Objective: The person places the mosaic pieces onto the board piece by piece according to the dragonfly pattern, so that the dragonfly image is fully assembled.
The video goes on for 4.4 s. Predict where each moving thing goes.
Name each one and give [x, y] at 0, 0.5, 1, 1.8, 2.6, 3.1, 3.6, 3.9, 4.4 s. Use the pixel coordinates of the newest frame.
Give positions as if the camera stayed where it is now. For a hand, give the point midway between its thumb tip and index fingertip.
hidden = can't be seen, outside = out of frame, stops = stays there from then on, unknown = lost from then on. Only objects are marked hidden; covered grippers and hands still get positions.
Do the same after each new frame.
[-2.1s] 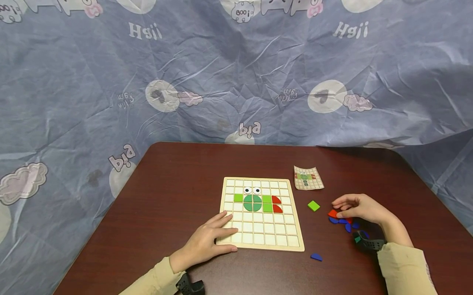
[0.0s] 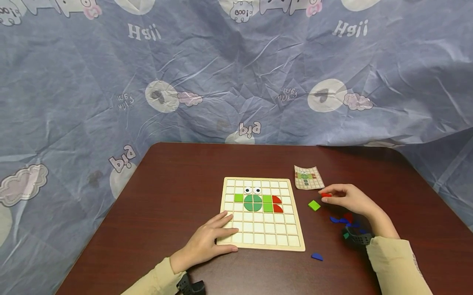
red quarter-circle piece: [326, 195] [302, 188] [276, 186] [238, 193] [230, 198] stops
right hand: [327, 197] [306, 190] [280, 188] [243, 193] [236, 194] [235, 195] [235, 195] [235, 197] [239, 195]

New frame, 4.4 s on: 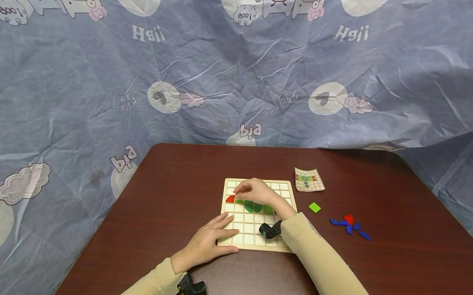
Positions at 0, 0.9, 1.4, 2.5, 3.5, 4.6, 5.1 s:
light green square piece: [315, 207] [315, 207] [315, 207] [315, 207] [311, 207] [280, 200] [259, 200]
right hand: [240, 196] [287, 191] [314, 195] [319, 207] [318, 207] [287, 201] [266, 200]

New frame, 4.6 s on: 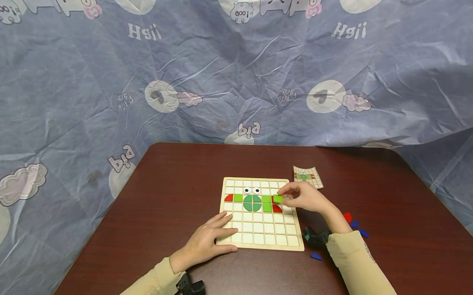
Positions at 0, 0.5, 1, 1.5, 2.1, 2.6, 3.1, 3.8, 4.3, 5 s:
light green square piece: [278, 199] [257, 198] [244, 202] [238, 206] stops
right hand: [285, 199] [264, 199] [250, 203] [244, 206] [244, 207] [244, 207] [244, 207] [253, 199] [283, 191] [318, 191]

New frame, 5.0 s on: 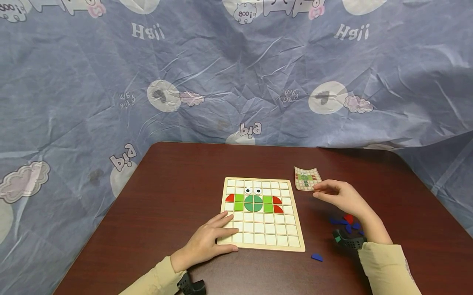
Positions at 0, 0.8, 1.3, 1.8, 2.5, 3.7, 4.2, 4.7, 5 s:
red quarter-circle piece: [350, 219] [350, 219] [350, 219] [350, 219] [346, 213] [345, 212] [343, 208] [325, 196] [303, 190]
right hand: [320, 192] [342, 202] [349, 208] [353, 214] [350, 213] [351, 212] [347, 210] [327, 198] [308, 192]

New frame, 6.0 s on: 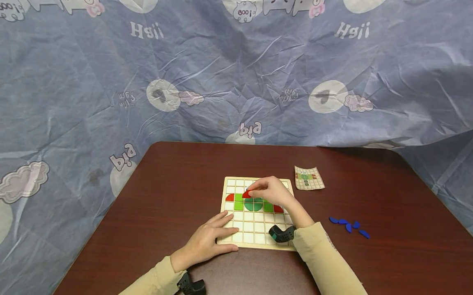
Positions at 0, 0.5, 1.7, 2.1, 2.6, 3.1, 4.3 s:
red quarter-circle piece: [247, 194] [233, 202] [229, 207] stops
right hand: [253, 193] [240, 199] [235, 203] [235, 204] [244, 196] [272, 192] [314, 227]

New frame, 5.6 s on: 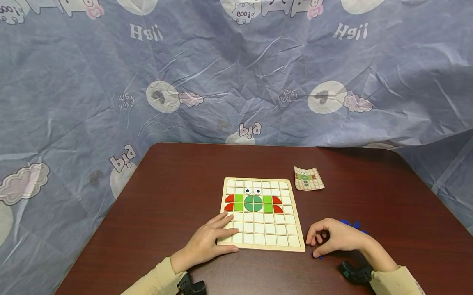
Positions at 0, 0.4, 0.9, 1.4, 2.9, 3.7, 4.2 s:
small blue curved piece: [319, 256] [313, 249] [312, 246] [312, 245] [266, 214] [252, 217] [252, 217]
right hand: [318, 250] [318, 249] [319, 247] [319, 246] [272, 214] [256, 215] [256, 215]

